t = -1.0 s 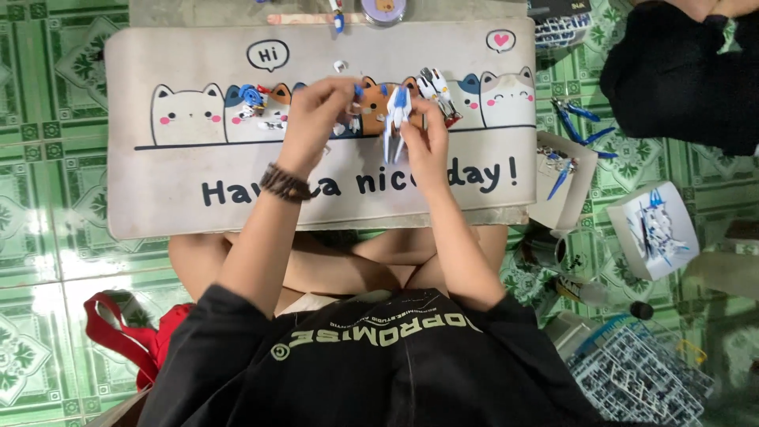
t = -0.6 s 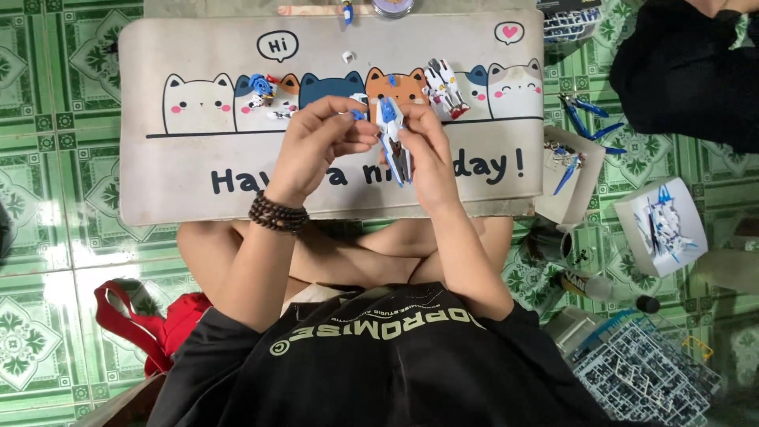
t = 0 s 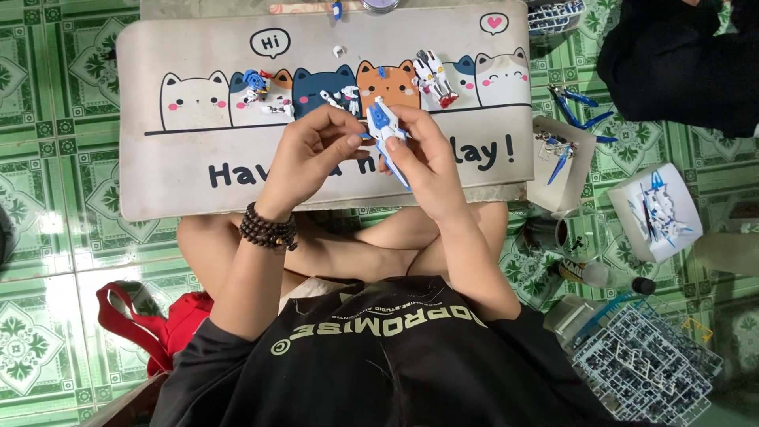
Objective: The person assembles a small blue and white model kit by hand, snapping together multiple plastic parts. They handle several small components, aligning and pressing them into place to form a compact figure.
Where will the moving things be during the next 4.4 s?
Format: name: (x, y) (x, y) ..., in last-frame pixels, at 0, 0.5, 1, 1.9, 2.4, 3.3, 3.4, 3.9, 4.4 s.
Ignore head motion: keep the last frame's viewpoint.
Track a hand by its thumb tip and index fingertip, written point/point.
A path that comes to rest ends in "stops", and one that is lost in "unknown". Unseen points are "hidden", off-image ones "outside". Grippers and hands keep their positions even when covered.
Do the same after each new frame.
blue and white model shield: (387, 138) (375, 132) (369, 129) (373, 132) (298, 119) (317, 140) stops
small blue and yellow model piece: (382, 71) (382, 71) (382, 71) (382, 71) (382, 71) (343, 137) (344, 143) (351, 148) (353, 149)
left hand: (362, 138)/(365, 129) (359, 138)/(358, 132) (353, 133)/(352, 128) (367, 134)/(362, 129) (280, 112)/(284, 118) (315, 142)/(317, 117) (317, 147)/(311, 111) stops
right hand: (389, 139)/(386, 113) (378, 142)/(374, 112) (370, 141)/(367, 109) (370, 134)/(376, 105) (393, 91)/(391, 84) (342, 149)/(333, 128) (345, 149)/(334, 132) (359, 146)/(345, 142) (360, 150)/(358, 143)

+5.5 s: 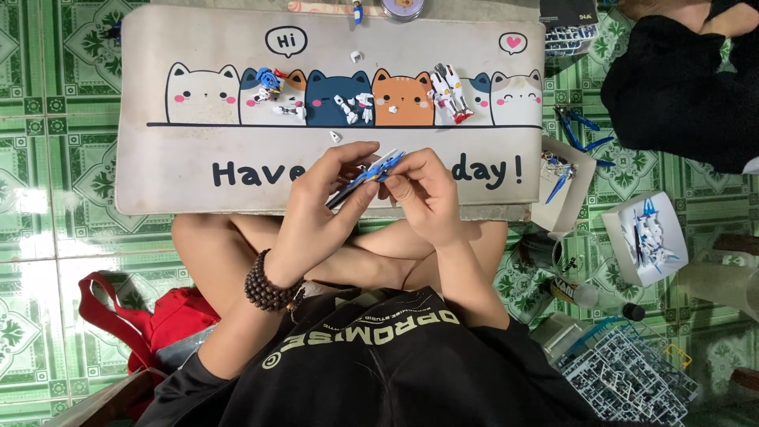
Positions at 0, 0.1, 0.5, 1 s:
blue and white model shield: (369, 176) (370, 175) (369, 171) (362, 141)
left hand: (372, 183)/(373, 142) (375, 183)/(373, 141) (376, 176)/(371, 133) (375, 154)/(373, 126)
right hand: (388, 177)/(393, 176) (392, 177)/(399, 169) (388, 168)/(386, 151) (382, 137)/(383, 152)

